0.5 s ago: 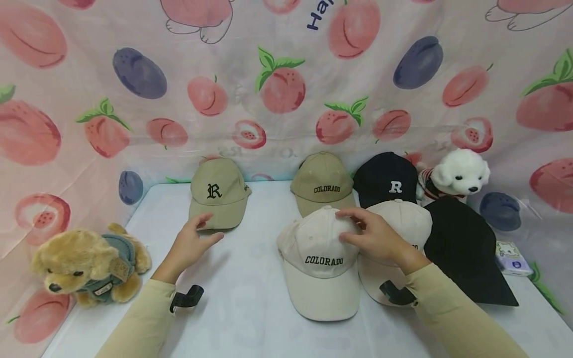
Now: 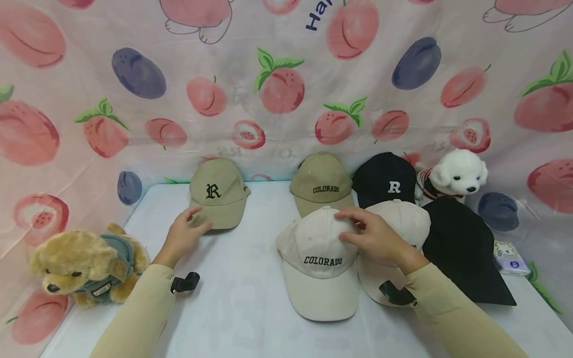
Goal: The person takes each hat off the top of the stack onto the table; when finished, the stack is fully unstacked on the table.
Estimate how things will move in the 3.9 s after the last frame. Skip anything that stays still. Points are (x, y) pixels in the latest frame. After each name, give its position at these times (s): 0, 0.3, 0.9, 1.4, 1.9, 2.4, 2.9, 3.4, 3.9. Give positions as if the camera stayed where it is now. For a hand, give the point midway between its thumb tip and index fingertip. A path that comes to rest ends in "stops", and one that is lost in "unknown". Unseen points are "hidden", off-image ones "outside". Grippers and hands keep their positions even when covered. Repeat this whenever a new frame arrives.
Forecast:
khaki cap with black gothic R: (218, 193) (218, 193) (217, 194) (218, 193) (235, 193) (254, 192) (264, 191) (267, 190) (269, 190)
left hand: (209, 214) (204, 212) (202, 209) (204, 209) (222, 209) (242, 208) (255, 208) (260, 209) (261, 209)

